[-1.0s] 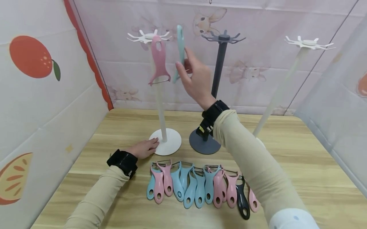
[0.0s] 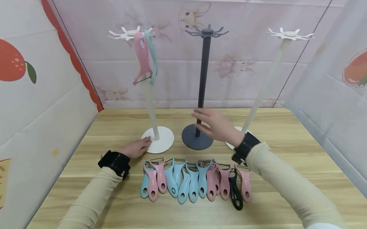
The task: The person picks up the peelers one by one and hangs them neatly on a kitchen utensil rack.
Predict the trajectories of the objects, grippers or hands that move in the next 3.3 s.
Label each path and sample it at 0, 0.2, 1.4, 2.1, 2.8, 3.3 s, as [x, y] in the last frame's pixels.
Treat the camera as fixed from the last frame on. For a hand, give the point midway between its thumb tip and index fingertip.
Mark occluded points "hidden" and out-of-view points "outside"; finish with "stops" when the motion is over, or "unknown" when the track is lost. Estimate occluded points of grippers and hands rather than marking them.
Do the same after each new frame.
pink peeler: [246, 184] [246, 184] [244, 186] [216, 132] [171, 45] [158, 54]
right hand: [190, 120] [203, 134] [239, 172] [214, 135] [168, 56] [156, 55]

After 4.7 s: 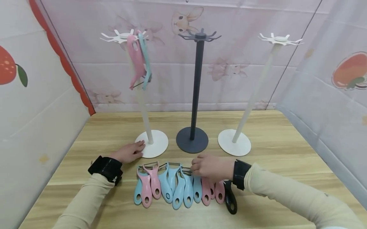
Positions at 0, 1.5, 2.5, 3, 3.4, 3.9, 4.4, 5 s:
light blue peeler: [197, 186] [186, 137] [152, 50] [139, 50] [139, 52] hidden hidden hidden
right hand: [195, 175] [189, 134] [149, 53] [135, 52] [138, 60] [152, 84] [170, 123] [183, 154]

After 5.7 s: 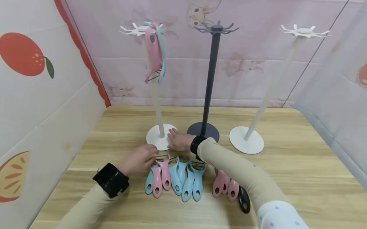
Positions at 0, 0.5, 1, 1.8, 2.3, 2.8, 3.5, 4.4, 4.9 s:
pink peeler: [165, 173] [165, 173] [162, 175] [161, 140] [133, 57] [140, 54] stops
left hand: [155, 156] [163, 173] [161, 170] [156, 141] [131, 63] [138, 58] [140, 108] [171, 133] [177, 143]

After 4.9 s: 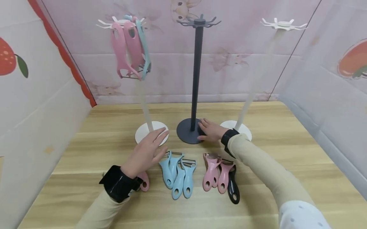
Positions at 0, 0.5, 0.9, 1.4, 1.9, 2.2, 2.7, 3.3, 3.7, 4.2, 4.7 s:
pink peeler: [144, 181] [143, 177] [141, 177] [171, 128] [187, 47] [194, 45] stops
teal blue peeler: [136, 178] [136, 178] [136, 178] [136, 178] [136, 178] [136, 178] [136, 178] [137, 175] [143, 173] [164, 144] [171, 79]
left hand: [165, 140] [141, 169] [138, 169] [165, 133] [184, 60] [191, 60] [168, 114] [141, 164] [139, 167] [160, 143] [172, 84]

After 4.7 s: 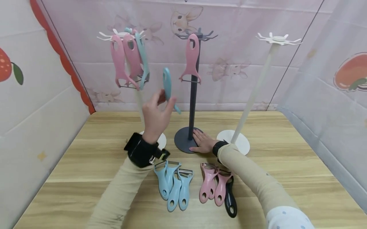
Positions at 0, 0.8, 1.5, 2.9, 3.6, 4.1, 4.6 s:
teal blue peeler: [169, 89] [183, 58] stops
light blue peeler: [162, 181] [162, 181] [162, 181] [169, 168] [169, 100] [170, 63] [173, 49]
left hand: [169, 94] [176, 73] [171, 148] [163, 164] [167, 105] [167, 71] [171, 59]

